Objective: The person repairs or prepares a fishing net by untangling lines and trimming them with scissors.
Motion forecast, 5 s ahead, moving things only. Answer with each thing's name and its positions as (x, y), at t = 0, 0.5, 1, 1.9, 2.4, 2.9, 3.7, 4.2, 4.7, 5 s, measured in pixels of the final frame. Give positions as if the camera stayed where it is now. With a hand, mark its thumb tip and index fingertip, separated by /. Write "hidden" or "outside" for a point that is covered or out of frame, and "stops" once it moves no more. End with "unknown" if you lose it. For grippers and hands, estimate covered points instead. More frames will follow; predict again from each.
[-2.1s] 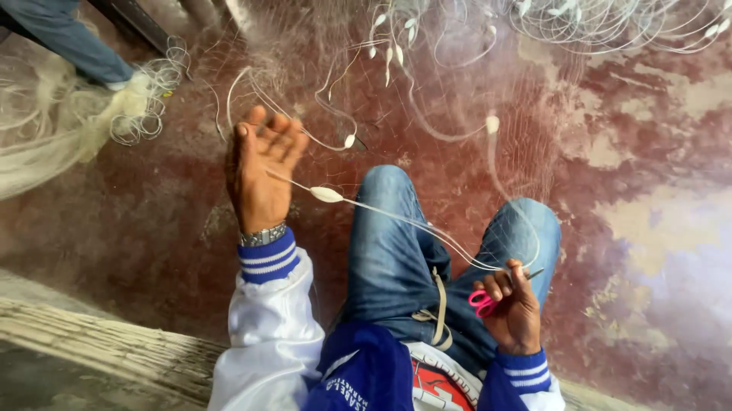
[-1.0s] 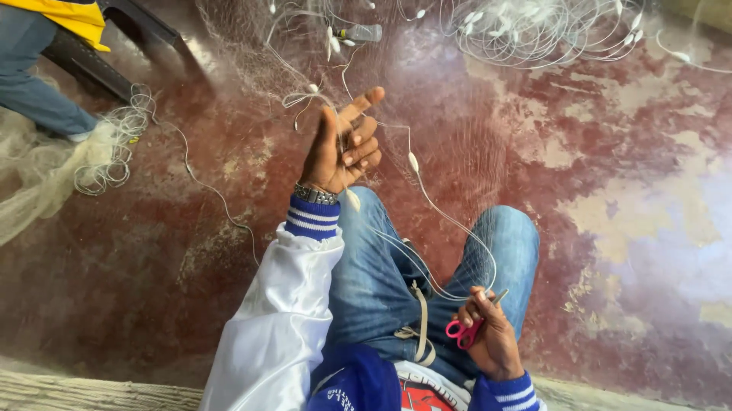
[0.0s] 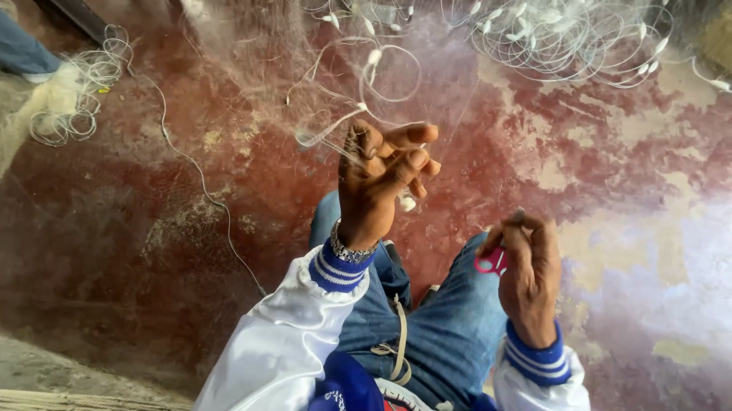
clear fishing net with white cord and floats: (360, 114) (353, 121) (371, 133) hidden hidden hidden (213, 169) (364, 83) (429, 10) (430, 20)
pink-handled scissors: (499, 255) (498, 190) (502, 199) (374, 280) hidden hidden hidden (585, 252) (568, 123) (604, 110)
pink netting needle: hidden hidden hidden hidden hidden hidden outside (544, 186) (511, 72) (512, 85)
left hand: (422, 156)/(381, 151) (443, 150)/(393, 149) (447, 163)/(404, 164) unknown
right hand: (508, 228)/(502, 222) (468, 173)/(473, 166) (473, 182)/(470, 179) (370, 293)/(367, 284) (315, 364)/(311, 360) (302, 407)/(304, 397) outside (572, 209)/(583, 202) (516, 119)/(538, 112) (558, 97)/(559, 77)

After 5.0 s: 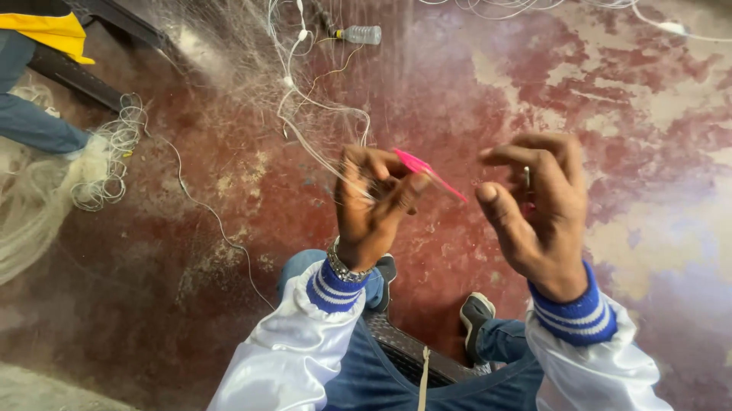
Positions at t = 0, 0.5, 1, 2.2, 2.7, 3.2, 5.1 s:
clear fishing net with white cord and floats: (326, 126) (338, 162) (346, 165) hidden hidden (376, 246) (412, 180)
pink-handled scissors: (527, 199) (536, 250) (622, 253) (452, 357) hidden hidden outside
pink netting needle: (429, 174) (520, 203) (653, 221) hidden hidden (374, 225) hidden
left hand: (426, 182)/(387, 175) (389, 228)/(357, 219) (390, 213)/(365, 208) unknown
right hand: (472, 191)/(478, 160) (542, 191)/(533, 183) (714, 199)/(673, 217) (405, 338)/(410, 333) (366, 404)/(354, 387) outside (662, 236)/(653, 204)

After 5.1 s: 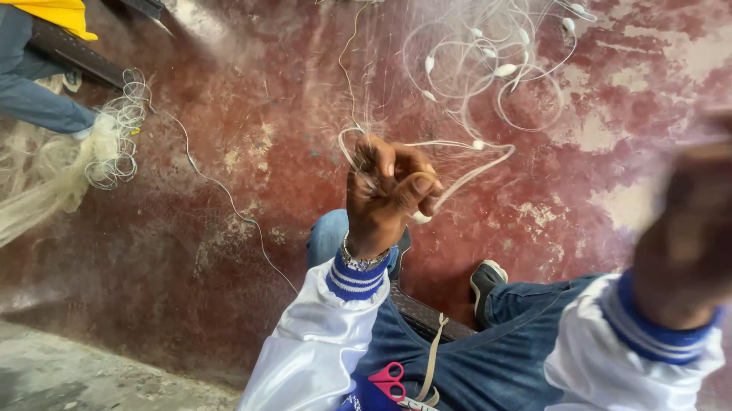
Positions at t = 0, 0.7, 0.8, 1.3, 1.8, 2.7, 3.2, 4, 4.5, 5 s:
clear fishing net with white cord and floats: (423, 131) (417, 127) (418, 127) (419, 124) (402, 116) (398, 111) (379, 106) (386, 116) (388, 118) (401, 115)
pink netting needle: hidden (484, 171) (485, 167) (527, 136) (509, 158) (516, 157) (486, 153) (477, 150) (484, 142) (451, 153)
left hand: (427, 177)/(388, 174) (428, 179)/(392, 171) (429, 178)/(392, 170) (410, 173)/(398, 170) (383, 136)/(374, 146) (398, 147)/(381, 156) (388, 143)/(368, 151) (394, 147)/(366, 154) (397, 154)/(366, 166) (415, 164)/(382, 174)
right hand: (709, 183)/(701, 146) (466, 168)/(464, 172) (468, 168)/(467, 169) (491, 144)/(486, 135) (470, 151)/(467, 152) (471, 149)/(463, 139) (451, 150)/(440, 147) (442, 145)/(437, 145) (488, 139)/(483, 115) (456, 154)/(459, 141)

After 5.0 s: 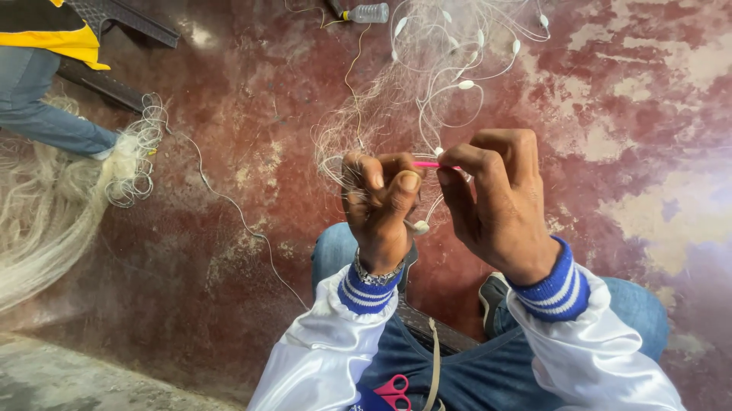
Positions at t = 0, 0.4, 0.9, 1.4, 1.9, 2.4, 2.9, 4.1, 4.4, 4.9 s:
pink netting needle: (444, 166) (429, 187) (437, 180) (513, 182) (539, 190) (628, 203) (503, 176) (598, 220) (565, 215) (518, 207)
left hand: (409, 177)/(379, 187) (446, 188)/(406, 195) (402, 165)/(370, 178) (412, 167)/(379, 180) (406, 167)/(375, 181) (392, 160)/(363, 178) (401, 164)/(369, 180) (373, 152)/(349, 171) (366, 151)/(343, 170) (400, 161)/(371, 177)
right hand: (448, 167)/(450, 154) (436, 185)/(429, 166) (440, 186)/(442, 191) (510, 195)/(495, 154) (525, 200)/(484, 187) (698, 223)/(659, 176) (456, 185)/(462, 153) (538, 219)/(536, 228) (685, 258)/(672, 266) (684, 160)/(668, 162)

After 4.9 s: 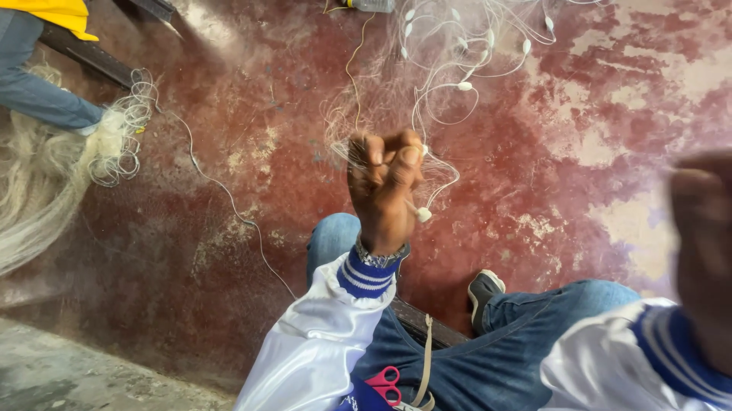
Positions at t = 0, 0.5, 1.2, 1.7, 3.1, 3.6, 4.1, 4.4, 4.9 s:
clear fishing net with white cord and floats: (395, 126) (412, 130) (407, 132) (410, 132) (402, 130) (414, 131) (381, 125) (391, 127) (371, 104)
pink netting needle: (531, 206) (491, 198) (506, 178) (497, 177) (480, 164) (429, 250) (427, 171) (510, 188) (591, 208)
left hand: (411, 153)/(380, 168) (433, 171)/(393, 178) (422, 169)/(393, 175) (425, 171)/(399, 175) (437, 178)/(404, 182) (441, 170)/(408, 179) (404, 151)/(377, 161) (414, 154)/(384, 165) (373, 131)/(350, 148)
right hand: (691, 167)/(675, 169) (458, 177)/(463, 169) (463, 174)/(469, 175) (460, 185)/(470, 195) (468, 165)/(468, 153) (407, 264)/(406, 266) (431, 180)/(418, 181) (505, 202)/(559, 156) (562, 185)/(557, 167)

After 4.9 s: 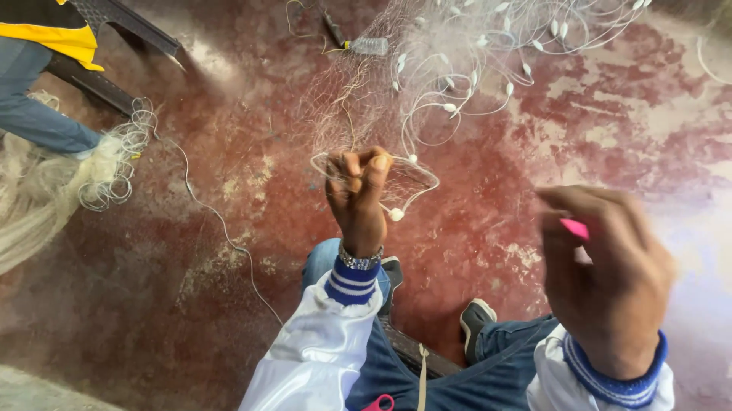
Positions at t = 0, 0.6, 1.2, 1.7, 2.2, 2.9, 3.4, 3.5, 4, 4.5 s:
clear fishing net with white cord and floats: (377, 137) (389, 137) (387, 146) (406, 153) (402, 157) (409, 158) (406, 159) (405, 158) (398, 156) (385, 155)
pink netting needle: (576, 231) (395, 335) (525, 310) (459, 187) (454, 186) (543, 249) (465, 245) (453, 245) (688, 235) (474, 292)
left hand: (378, 161)/(356, 176) (396, 172)/(367, 186) (437, 180)/(406, 187) (405, 171)/(390, 185) (414, 187)/(397, 197) (434, 190)/(416, 194) (437, 195)/(414, 199) (436, 190)/(416, 194) (406, 184)/(389, 188) (371, 174)/(353, 179)
right hand: (550, 210)/(545, 195) (390, 332)/(390, 326) (497, 319)/(467, 290) (455, 190)/(454, 177) (460, 189)/(455, 173) (540, 240)/(523, 224) (447, 222)/(452, 211) (457, 247)/(452, 222) (690, 250)/(651, 252) (477, 301)/(468, 276)

